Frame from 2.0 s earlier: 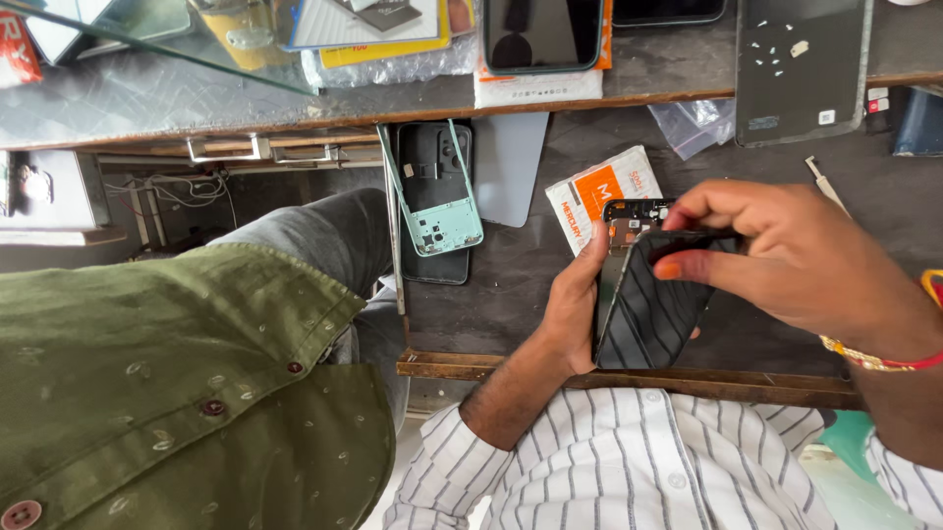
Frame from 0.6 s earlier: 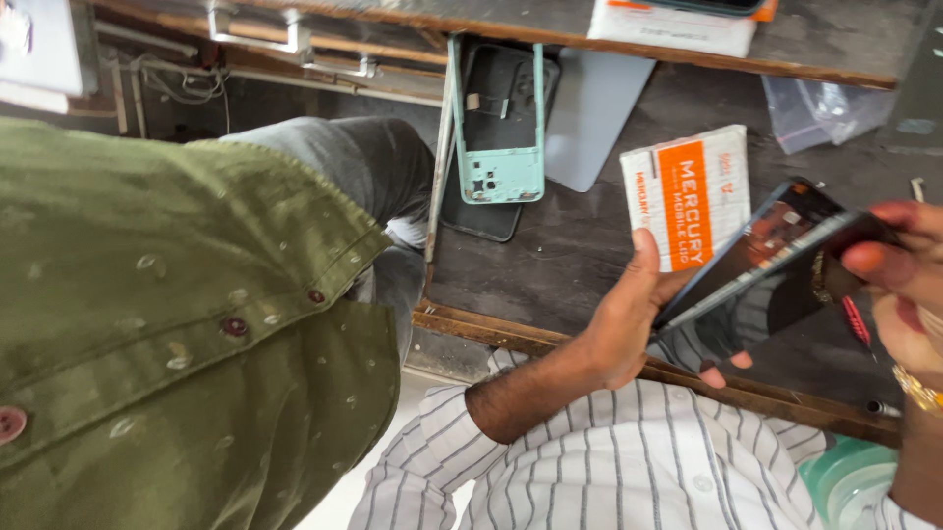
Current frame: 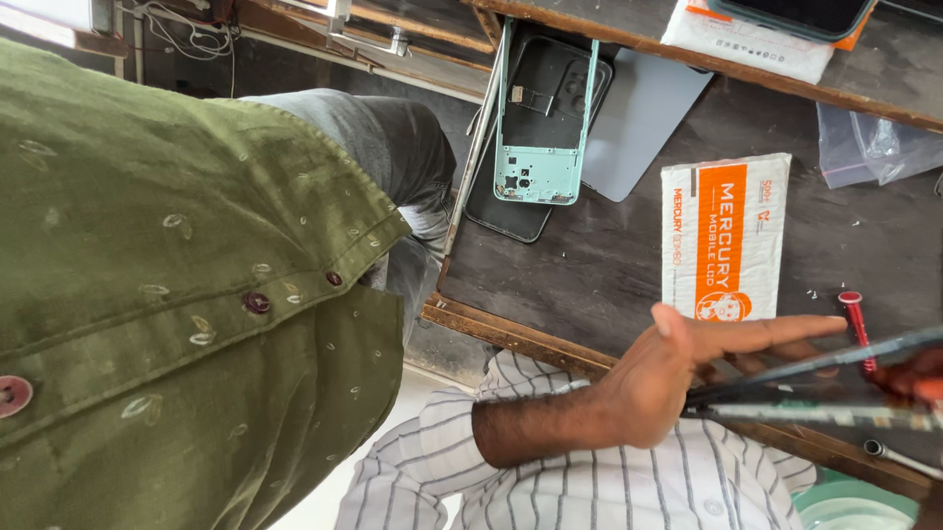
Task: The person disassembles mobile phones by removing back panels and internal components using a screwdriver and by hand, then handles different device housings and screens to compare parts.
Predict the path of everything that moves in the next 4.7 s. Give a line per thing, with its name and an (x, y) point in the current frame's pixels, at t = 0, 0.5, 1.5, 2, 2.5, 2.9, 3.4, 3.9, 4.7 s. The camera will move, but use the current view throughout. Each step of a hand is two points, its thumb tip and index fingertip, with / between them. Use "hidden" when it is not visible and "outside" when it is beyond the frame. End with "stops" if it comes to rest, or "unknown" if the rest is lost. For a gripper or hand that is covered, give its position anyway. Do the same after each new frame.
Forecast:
smartphone body with screen and exposed battery: (825, 417) (815, 479) (802, 488) (763, 468) hidden hidden hidden hidden hidden
black phone midframe with silver plate: (818, 375) (823, 412) (818, 435) (830, 442) (802, 398) (777, 380) (734, 356) (723, 372) (726, 353)
left hand: (676, 308)/(815, 322) (623, 356)/(815, 319) (653, 338)/(810, 322) (653, 469)/(810, 315) (561, 289)/(701, 186) (602, 263)/(747, 278) (578, 249)/(722, 273) (574, 251)/(727, 294) (581, 245)/(728, 290)
right hand: (858, 387)/(877, 368) (880, 456)/(907, 441) (838, 470)/(867, 459) (818, 456)/(849, 447) (809, 438)/(840, 431) (802, 441)/(832, 436) (808, 446)/(827, 424) (811, 466)/(815, 447) (828, 449)/(833, 414)

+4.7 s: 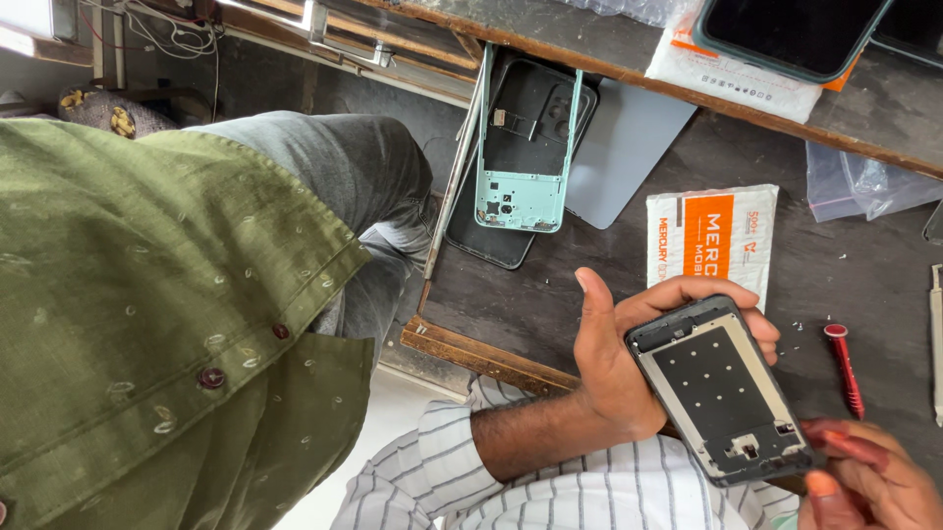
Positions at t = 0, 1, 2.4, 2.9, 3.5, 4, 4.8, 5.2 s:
red precision screwdriver: (846, 371) (846, 371) (817, 374) (781, 356) (797, 354) (790, 353) (796, 348) (820, 347)
left hand: (575, 270)/(725, 324) (587, 240)/(742, 295) (635, 239)/(768, 322) (649, 246)/(774, 327) (655, 252)/(772, 321) (667, 259)/(775, 328) (661, 255)/(779, 332) (660, 253)/(776, 329)
right hand: (821, 473)/(828, 438) (869, 377)/(902, 353) (826, 383)/(825, 374) (820, 406)/(802, 370) (800, 397)/(828, 389) (822, 395)/(815, 360) (827, 390)/(824, 362) (833, 411)/(846, 333)

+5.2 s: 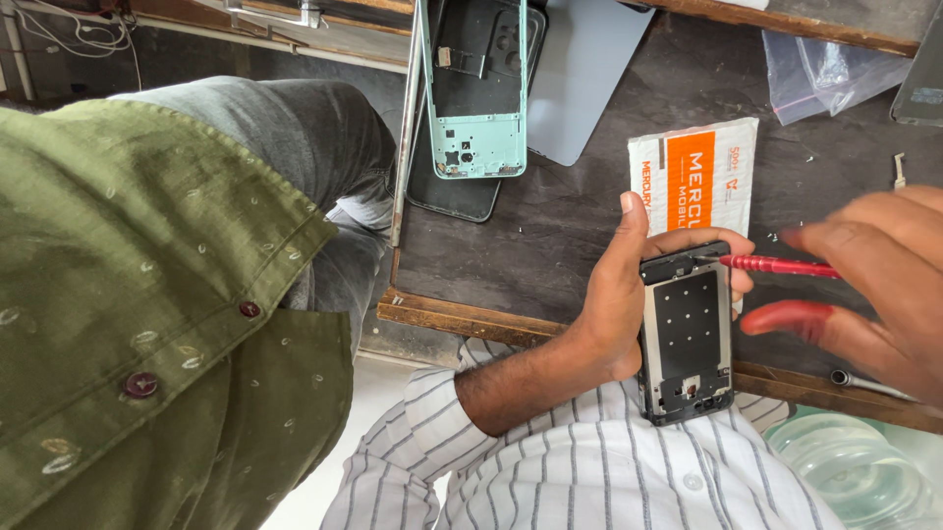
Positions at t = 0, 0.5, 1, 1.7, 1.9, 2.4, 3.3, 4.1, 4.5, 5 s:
red precision screwdriver: (781, 266) (761, 273) (804, 291) (750, 289) (750, 286) (779, 277) (768, 302) (747, 285) (760, 285) (755, 287)
right hand: (799, 327)/(803, 248) (769, 313)/(773, 270) (818, 321)/(825, 292) (765, 318)/(775, 285) (764, 310)/(774, 280) (777, 284)/(796, 283) (782, 337)/(780, 317) (772, 321)/(773, 287) (772, 336)/(777, 280) (779, 327)/(794, 303)

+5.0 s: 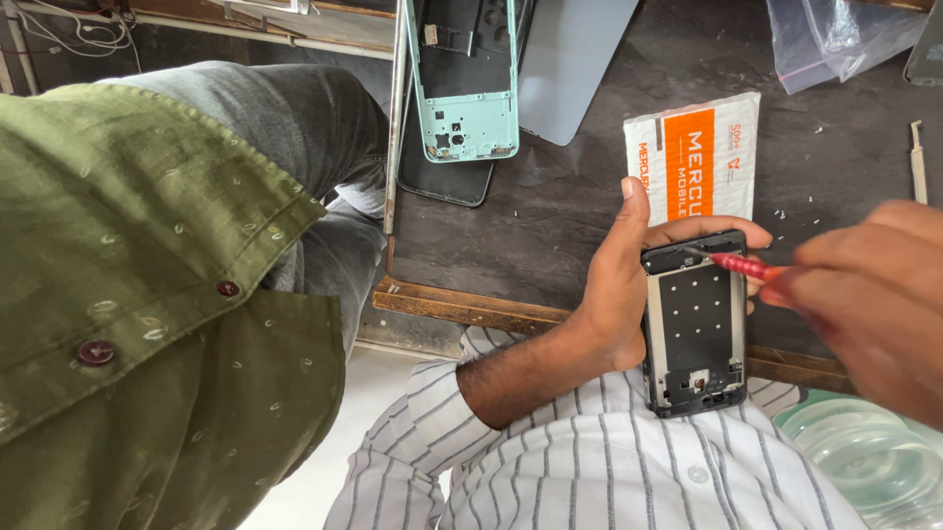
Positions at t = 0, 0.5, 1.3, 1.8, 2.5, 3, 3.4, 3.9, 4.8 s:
smartphone body with screen and exposed battery: hidden hidden hidden hidden hidden hidden (638, 276) (671, 303) (673, 300)
black phone midframe with silver plate: (695, 324) (694, 324) (693, 322) (682, 316) (697, 309) (702, 308) (709, 319) (855, 309) (909, 255)
red precision screwdriver: (757, 271) (752, 272) (781, 274) (791, 257) (816, 258) (821, 269) (834, 282) (942, 369) outside
left hand: (615, 180)/(751, 250) (616, 182)/(750, 249) (653, 210)/(745, 244) (603, 214)/(712, 242) (578, 214)/(693, 221) (581, 215)/(700, 224) (570, 206)/(688, 218) (563, 201)/(694, 210) (572, 187)/(704, 191)
right hand: (783, 312)/(796, 287) (766, 296)/(792, 279) (802, 302)/(817, 277) (685, 365)/(775, 282) (661, 360)/(793, 278) (658, 364)/(794, 287) (661, 381)/(801, 304) (770, 352)/(926, 308) (834, 285)/outside

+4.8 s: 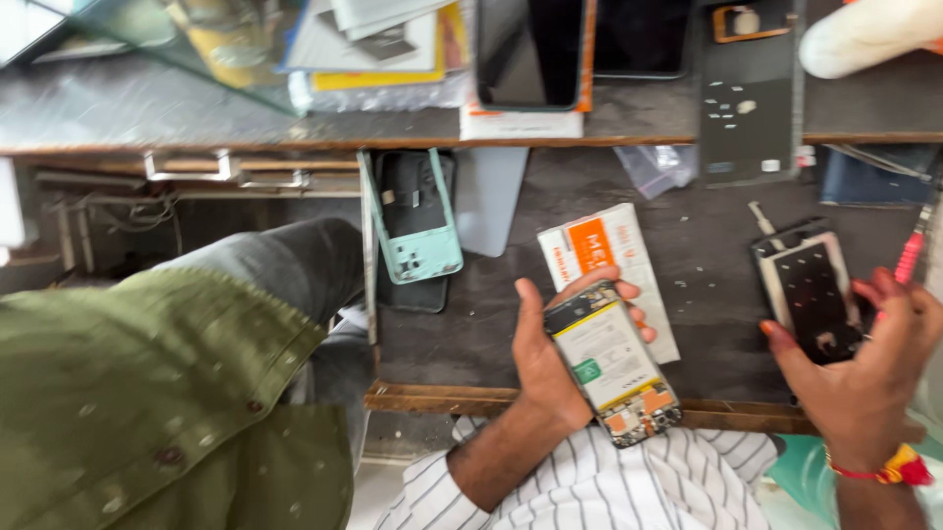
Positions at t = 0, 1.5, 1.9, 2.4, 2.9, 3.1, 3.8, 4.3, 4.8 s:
smartphone body with screen and exposed battery: (611, 364) (615, 385) (609, 380) (602, 371) (611, 360) (608, 355) (615, 370) (611, 386) (613, 389)
red precision screwdriver: (909, 258) (700, 341) (689, 316) (770, 258) (716, 390) (676, 399) (771, 382) (740, 377) (721, 372)
left hand: (514, 282)/(615, 271) (521, 367)/(553, 332) (531, 302)/(623, 287) (514, 296)/(602, 280) (518, 288)/(606, 272) (521, 284)/(604, 266) (539, 264)/(648, 286) (552, 292)/(648, 293) (557, 296)/(651, 304)
right hand: (769, 328)/(879, 283) (649, 332)/(654, 305) (640, 318)/(647, 302) (745, 250)/(752, 253) (659, 412)/(689, 346) (611, 444)/(648, 344) (779, 359)/(754, 365) (726, 379)/(730, 357) (717, 375)/(747, 368)

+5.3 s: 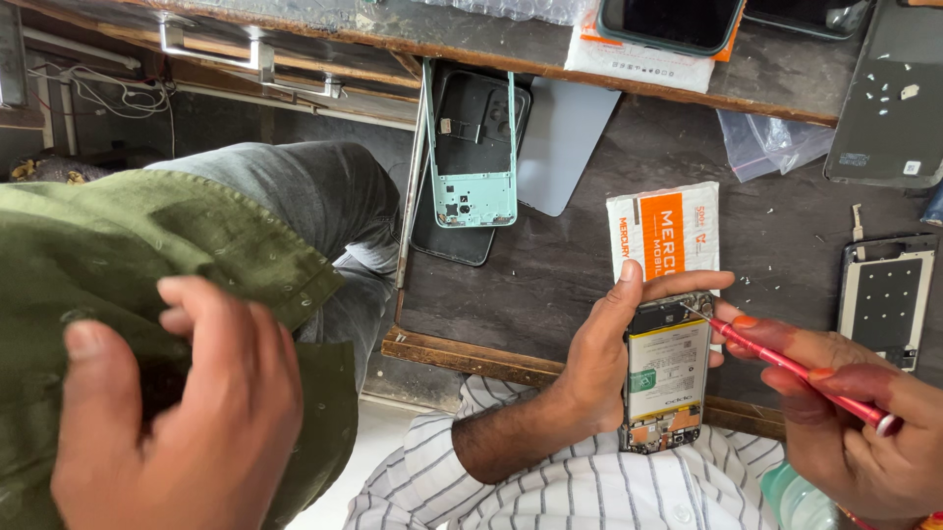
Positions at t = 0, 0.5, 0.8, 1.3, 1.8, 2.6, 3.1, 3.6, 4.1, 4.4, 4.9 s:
smartphone body with screen and exposed battery: (666, 372) (666, 370) (667, 369) (669, 368) (670, 370) (670, 374) (670, 370) (675, 369) (757, 310) (720, 299) (696, 293)
red precision screwdriver: (799, 371) (757, 329) (757, 327) (756, 325) (754, 328) (754, 333) (759, 342) (764, 409) (808, 268) (798, 230) (872, 290)
left hand: (620, 261)/(725, 282) (624, 260)/(723, 280) (628, 259)/(727, 281) (628, 258)/(725, 281) (633, 260)/(730, 287) (635, 264)/(727, 290) (632, 260)/(730, 283) (593, 242)/(696, 258) (616, 253)/(701, 274) (658, 248)/(740, 298) (626, 237)/(736, 301)
right hand: (781, 373)/(822, 367) (789, 348)/(788, 324) (792, 359)/(791, 329) (783, 356)/(783, 324) (793, 366)/(787, 331) (772, 367)/(785, 334) (796, 401)/(787, 363) (740, 454)/(744, 420) (793, 368)/(798, 321) (774, 269)/(755, 248) (916, 334)/(880, 297)

